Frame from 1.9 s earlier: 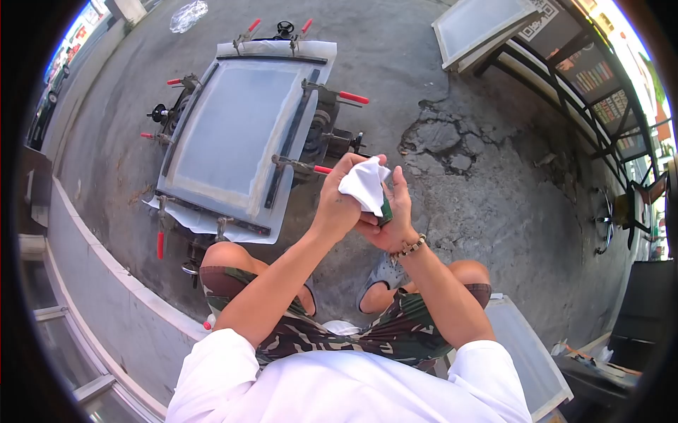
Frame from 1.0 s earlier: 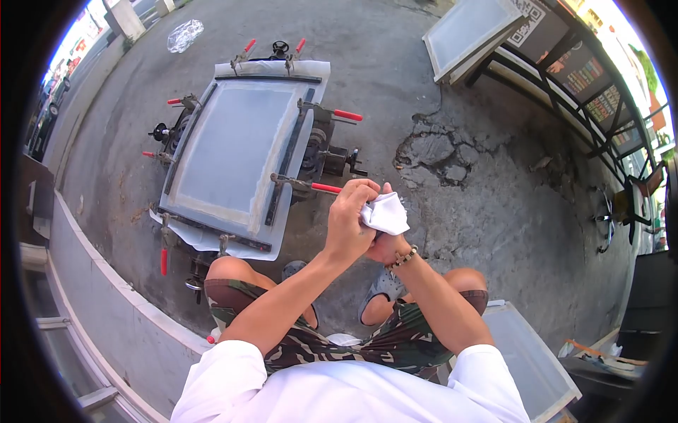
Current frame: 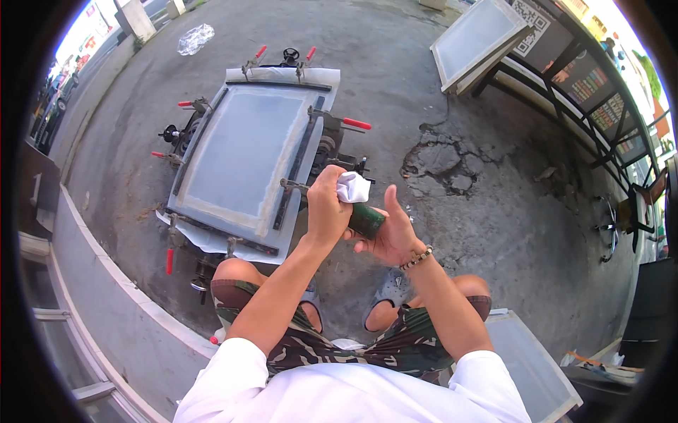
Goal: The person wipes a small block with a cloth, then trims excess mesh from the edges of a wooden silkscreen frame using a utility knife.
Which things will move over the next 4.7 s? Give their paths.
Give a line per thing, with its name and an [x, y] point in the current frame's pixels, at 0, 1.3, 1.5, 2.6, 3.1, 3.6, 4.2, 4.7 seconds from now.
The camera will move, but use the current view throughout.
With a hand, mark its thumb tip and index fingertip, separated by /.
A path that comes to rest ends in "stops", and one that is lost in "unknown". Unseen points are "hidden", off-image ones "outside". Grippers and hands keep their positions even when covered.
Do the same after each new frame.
white cloth: [353, 187] [354, 192] [353, 199] [332, 181] [344, 184] [328, 179] [356, 196] [394, 216]
small dark green block: [366, 220] [385, 193] [384, 193] [382, 191] [379, 193] [372, 198] [374, 225] hidden
left hand: [342, 188]/[345, 175] [372, 197]/[376, 179] [368, 195]/[371, 189] [339, 171]/[341, 164] [349, 184]/[350, 181] [337, 176]/[340, 173] [361, 195]/[367, 172] [390, 235]/[397, 195]
right hand: [388, 183]/[347, 208] [392, 189]/[386, 187] [389, 189]/[383, 186] [388, 190]/[389, 185] [384, 189]/[386, 184] [378, 194]/[377, 180] [377, 195]/[368, 194] [398, 184]/[396, 183]

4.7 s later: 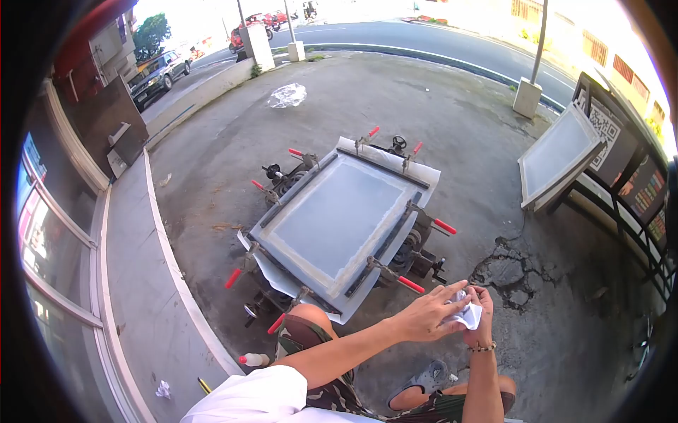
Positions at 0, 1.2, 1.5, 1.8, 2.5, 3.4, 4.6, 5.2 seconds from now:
white cloth: [465, 311] [442, 290] [451, 303] [456, 298] [455, 288] [460, 295] stops
small dark green block: hidden [458, 293] [464, 304] [468, 304] stops
left hand: [457, 325]/[472, 296] [454, 293]/[451, 287] [463, 304]/[459, 297] [458, 298]/[459, 292] [458, 288]/[453, 285] [465, 294]/[462, 292] [462, 297]/[461, 295] [461, 299]/[458, 296]
right hand: [473, 288]/[470, 287] [468, 287]/[466, 270] [478, 291]/[474, 275] [478, 293]/[469, 279] [483, 299]/[475, 280] stops

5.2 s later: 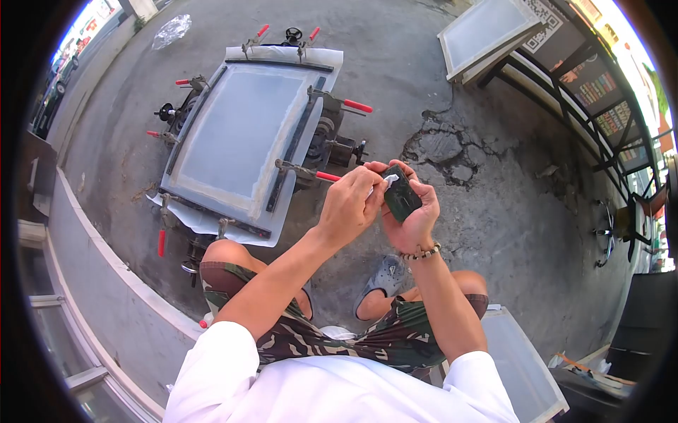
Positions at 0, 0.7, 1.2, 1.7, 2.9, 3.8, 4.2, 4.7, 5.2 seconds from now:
white cloth: [387, 182] [383, 182] [362, 175] [362, 176] [364, 180] [363, 180] [365, 188] [364, 195] [370, 193]
small dark green block: [400, 194] [402, 191] [380, 197] [387, 194] [380, 175] [383, 189] [392, 189] stops
left hand: [385, 187]/[380, 184] [388, 184]/[375, 179] [360, 162]/[354, 162] [376, 175]/[374, 167] [375, 177]/[373, 169] [377, 175]/[369, 175] [382, 182]/[379, 181] [369, 170]/[372, 177] [378, 178]/[377, 185]
right hand: [418, 182]/[395, 163] [422, 182]/[401, 157] [397, 190]/[383, 167] [404, 187]/[391, 162] [391, 173]/[387, 153] [387, 175]/[384, 164] [395, 174]/[397, 165] [406, 172]/[410, 163] [402, 174]/[406, 164]

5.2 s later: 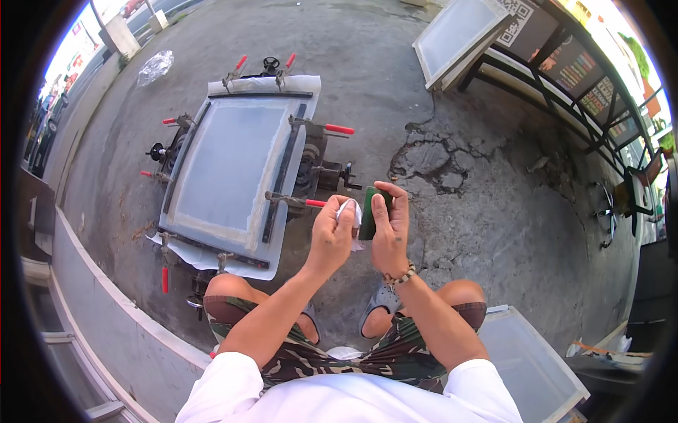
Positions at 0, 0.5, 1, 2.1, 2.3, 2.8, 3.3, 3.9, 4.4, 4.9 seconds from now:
white cloth: [352, 219] [358, 220] [375, 234] [251, 404] [251, 404] [251, 404] [251, 404] [251, 404] hidden hidden
small dark green block: [373, 213] [375, 220] hidden [291, 281] [214, 324] [171, 339] [218, 387] [225, 395] hidden hidden
left hand: [355, 205]/[356, 211] [377, 220]/[364, 215] [377, 239]/[372, 235] [202, 377]/[204, 377] [178, 350]/[178, 345] [171, 343]/[166, 337] [215, 393]/[212, 392] [195, 395]/[194, 394] [271, 364]/[256, 292] [337, 201]/[327, 203]
right hand: [378, 198]/[381, 187] [371, 202]/[357, 207] [378, 190]/[339, 206] [273, 270]/[263, 262] [201, 313]/[193, 302] [320, 224]/[329, 246] [406, 193]/[412, 203] [431, 190]/[440, 199] [291, 259]/[249, 250] [543, 368]/[535, 367]

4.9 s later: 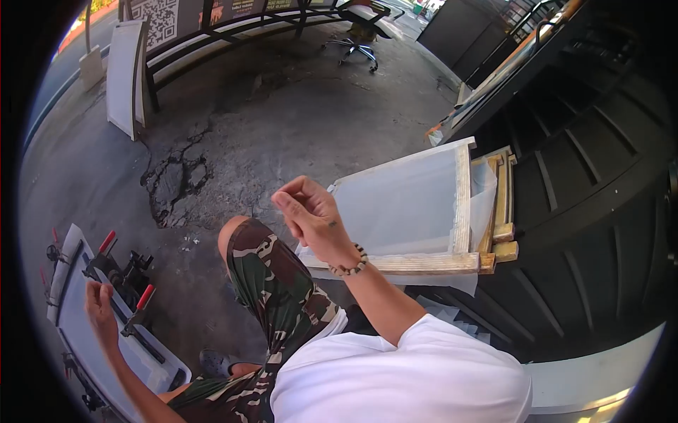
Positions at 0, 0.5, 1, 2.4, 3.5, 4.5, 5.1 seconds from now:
wooden silkscreen frame with loose mesh edges: [400, 214] [400, 214] [395, 210] [396, 208] [343, 190] [182, 185] [183, 193]
left hand: [101, 285]/[106, 292] [117, 302]/[118, 317] [130, 315]/[129, 325] [124, 321]/[126, 331] [132, 333]/[130, 332] [149, 287]/[110, 262] [156, 327]/[142, 325]
right hand: [281, 195]/[280, 203] [482, 135]/[488, 139] [476, 159]/[475, 153] [473, 127]/[482, 138] [398, 21]/[409, 28] [117, 120]/[114, 112] [143, 333]/[117, 350]

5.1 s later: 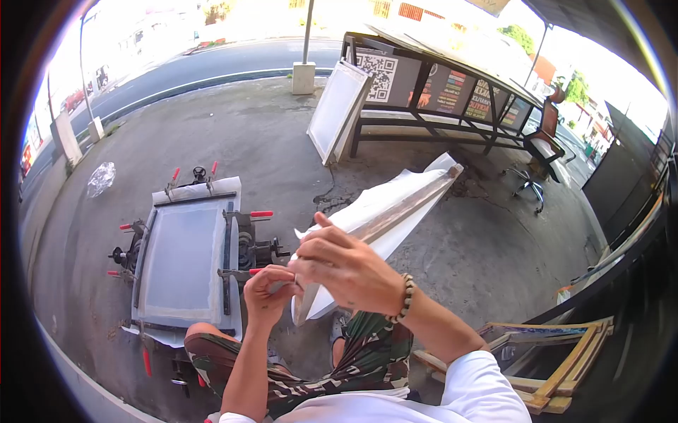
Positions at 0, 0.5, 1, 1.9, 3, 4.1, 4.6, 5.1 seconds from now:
wooden silkscreen frame with loose mesh edges: [371, 233] [383, 238] [363, 247] [362, 242] [355, 239] [362, 244] [357, 254] [343, 257]
left hand: [299, 288]/[291, 279] [296, 301]/[282, 285] [291, 295]/[280, 282] [284, 286]/[273, 281] [282, 284]/[272, 279] [274, 276]/[269, 267] [275, 274]/[271, 261] [274, 269]/[269, 254]
right hand: [314, 280]/[291, 270] [302, 283]/[296, 250] [374, 258]/[385, 221] [400, 224]/[408, 201] [402, 212]/[408, 190] [289, 290]/[291, 245] [413, 223]/[410, 208] [389, 216]/[395, 201]

